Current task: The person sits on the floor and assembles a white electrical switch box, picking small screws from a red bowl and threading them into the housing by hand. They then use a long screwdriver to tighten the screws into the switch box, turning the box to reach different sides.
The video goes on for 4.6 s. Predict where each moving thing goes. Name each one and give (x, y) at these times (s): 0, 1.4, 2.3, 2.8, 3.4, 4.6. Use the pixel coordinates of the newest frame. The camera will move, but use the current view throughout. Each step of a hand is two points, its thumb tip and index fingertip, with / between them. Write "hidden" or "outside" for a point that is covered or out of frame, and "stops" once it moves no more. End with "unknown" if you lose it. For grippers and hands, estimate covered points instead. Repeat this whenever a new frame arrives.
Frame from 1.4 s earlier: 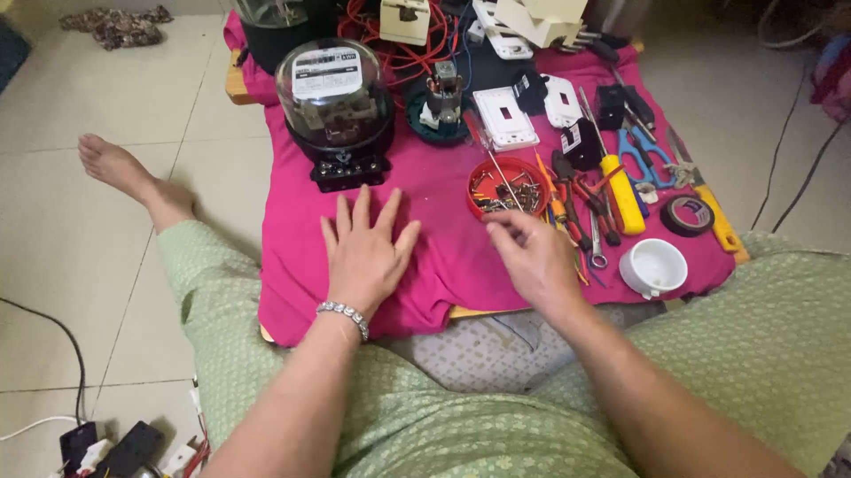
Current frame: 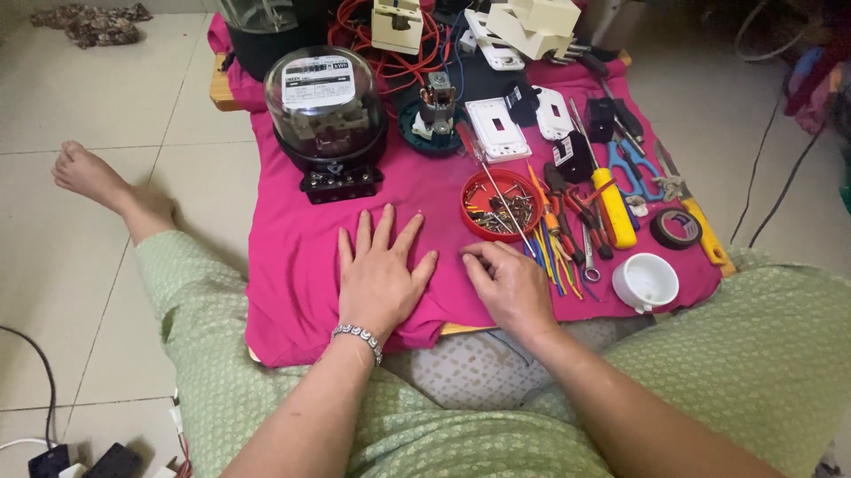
right hand: (467, 264)/(462, 258) (467, 260)/(463, 257) (523, 174)/(517, 175) (495, 137)/(527, 117) (498, 134)/(518, 134) (488, 148)/(524, 111)

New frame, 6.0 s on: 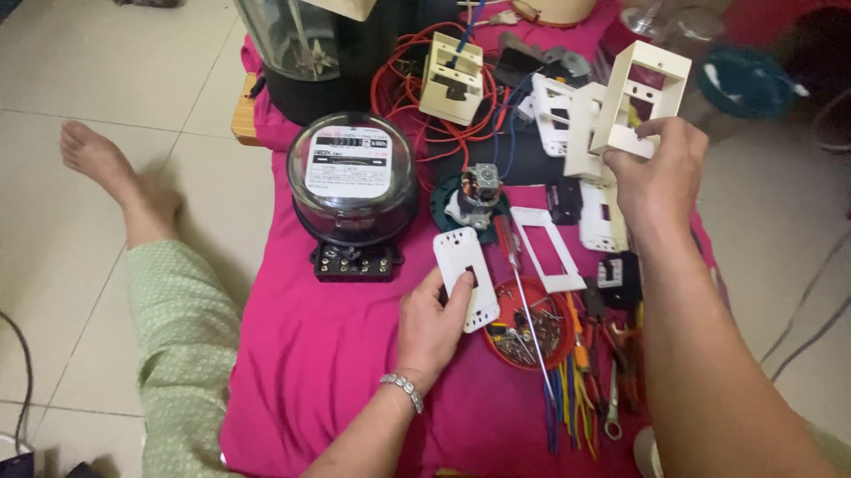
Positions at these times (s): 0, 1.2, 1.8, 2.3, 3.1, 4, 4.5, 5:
white switch plate: (467, 278) (391, 319) (448, 351) (456, 356) (459, 353) (450, 336) stops
cream switch housing box: (641, 102) (467, 393) (468, 394) (465, 388) (457, 381) (443, 359) stops
long screwdriver with clear red handle: (525, 305) (525, 305) (549, 324) (582, 302) (574, 322) stops
left hand: (466, 284)/(465, 274) (376, 357)/(337, 313) (452, 386)/(418, 327) (459, 394)/(417, 330) (461, 387)/(417, 330) (446, 383)/(427, 333) stops
right hand: (611, 158)/(640, 138) (469, 469)/(473, 428) (578, 405)/(580, 397) (606, 357)/(614, 352) (467, 426)/(491, 373) (462, 403)/(482, 347) stops

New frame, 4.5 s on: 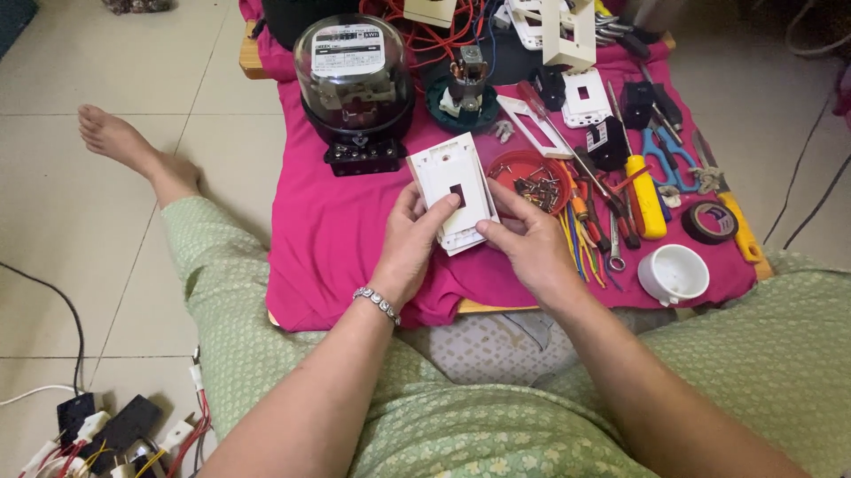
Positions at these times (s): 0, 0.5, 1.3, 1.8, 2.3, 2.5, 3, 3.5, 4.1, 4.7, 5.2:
white switch plate: (455, 194) (453, 193) (455, 193) (449, 191) (455, 192) (455, 192) (454, 193) (457, 192) (460, 195) (472, 180) (469, 190)
cream switch housing box: (452, 197) (452, 196) (453, 196) (449, 193) (453, 193) (453, 194) (453, 194) (454, 195) (452, 196) (458, 169) (456, 175)
small metal screw: hidden hidden hidden hidden hidden hidden hidden hidden (466, 164) (485, 166) (482, 177)
left hand: (458, 198)/(438, 179) (458, 197)/(437, 177) (460, 197)/(438, 177) (452, 192)/(433, 176) (457, 195)/(438, 177) (456, 195)/(439, 178) (455, 196)/(438, 179) (460, 197)/(441, 178) (472, 202)/(439, 176) (479, 208)/(442, 162) (476, 211)/(441, 164)
right hand: (475, 229)/(486, 182) (479, 230)/(487, 182) (481, 229)/(491, 182) (516, 192)/(518, 184) (508, 174)/(503, 166) (506, 178)/(501, 169) (505, 182)/(500, 174) (506, 170)/(510, 162) (482, 174)/(484, 173) (499, 179)/(495, 184) (492, 195)/(497, 184)

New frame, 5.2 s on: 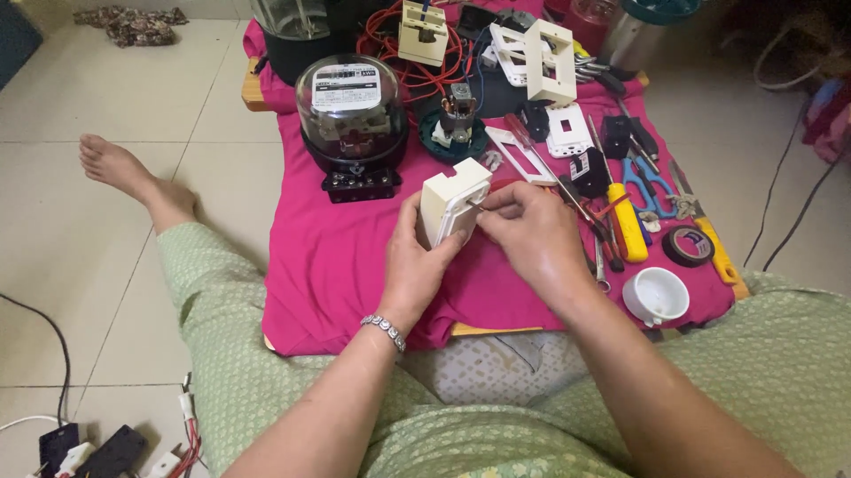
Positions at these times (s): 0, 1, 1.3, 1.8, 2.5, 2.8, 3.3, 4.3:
white switch plate: (461, 216) (465, 220) (466, 222) (465, 222) (461, 220) (467, 218) (460, 231) (458, 233)
cream switch housing box: (449, 202) (457, 205) (459, 207) (458, 207) (451, 204) (456, 211) (458, 236) (456, 236)
small metal screw: (473, 204) (479, 217) (480, 220) (481, 218) (475, 212) (473, 199) (485, 194) (472, 199)
left hand: (469, 236)/(435, 191) (467, 242)/(441, 196) (467, 245)/(443, 197) (465, 244)/(441, 196) (466, 239)/(436, 195) (472, 235)/(440, 197) (468, 223)/(421, 184) (465, 231)/(423, 171)
right hand: (483, 221)/(488, 211) (486, 229)/(486, 223) (483, 225)/(483, 225) (490, 233)/(488, 226) (487, 226)/(483, 215) (480, 209)/(483, 203) (496, 199)/(491, 197) (485, 208)/(483, 203)

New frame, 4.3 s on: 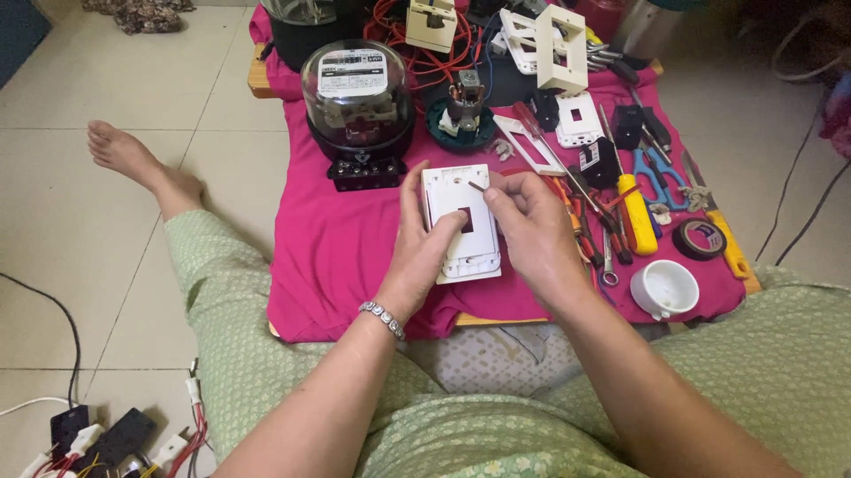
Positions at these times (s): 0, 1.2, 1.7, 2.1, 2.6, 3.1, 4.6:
cream switch housing box: (460, 223) (463, 225) (462, 224) (454, 215) (457, 196) (460, 197) (463, 221)
left hand: (470, 217)/(427, 157) (460, 223)/(425, 163) (474, 222)/(428, 158) (470, 219)/(430, 144) (468, 229)/(451, 153) (470, 230)/(456, 152) (479, 228)/(445, 150)

